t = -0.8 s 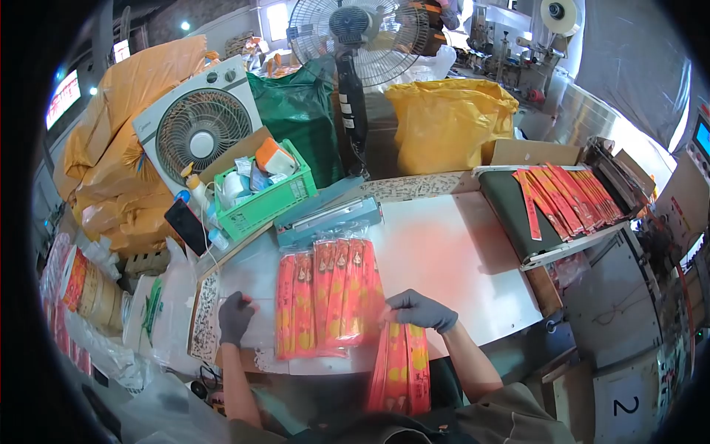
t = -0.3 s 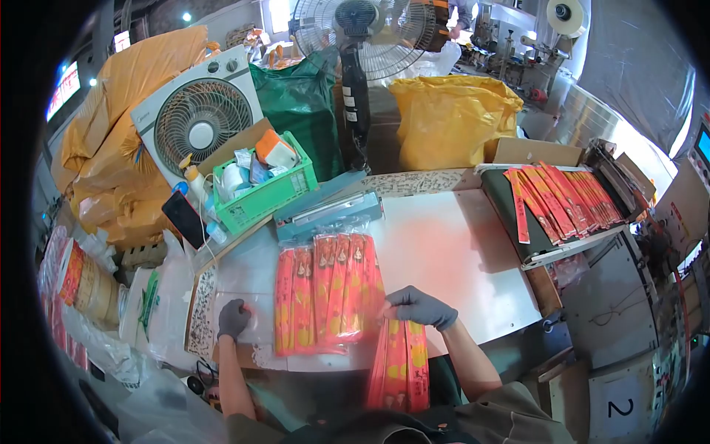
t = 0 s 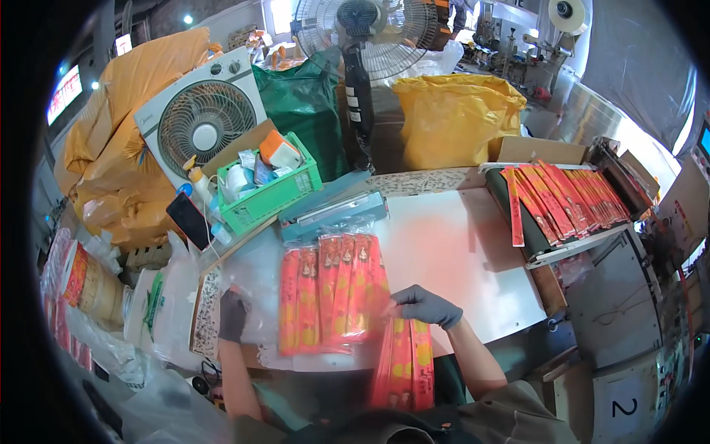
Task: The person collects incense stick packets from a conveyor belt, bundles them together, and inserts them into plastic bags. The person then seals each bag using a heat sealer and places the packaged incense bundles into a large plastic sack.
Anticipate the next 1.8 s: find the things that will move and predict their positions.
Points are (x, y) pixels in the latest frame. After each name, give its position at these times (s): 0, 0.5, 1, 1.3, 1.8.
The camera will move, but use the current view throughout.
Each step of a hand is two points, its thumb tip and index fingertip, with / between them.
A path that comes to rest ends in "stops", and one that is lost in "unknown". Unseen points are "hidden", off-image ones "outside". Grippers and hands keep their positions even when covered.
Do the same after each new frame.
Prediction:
bundle of red incense packets: (404, 362) (400, 366) (407, 366) (401, 357) (434, 307)
clear plastic bag: (251, 300) (320, 309) (374, 303) (397, 322) (429, 301)
left hand: (237, 291)/(242, 293) (338, 307)/(343, 306) (405, 344)/(391, 339) (395, 381)/(374, 376) (393, 289)/(385, 292)
right hand: (393, 314)/(385, 316) (385, 315)/(381, 312) (404, 309)/(402, 269) (411, 365)/(418, 330) (488, 315)/(488, 304)

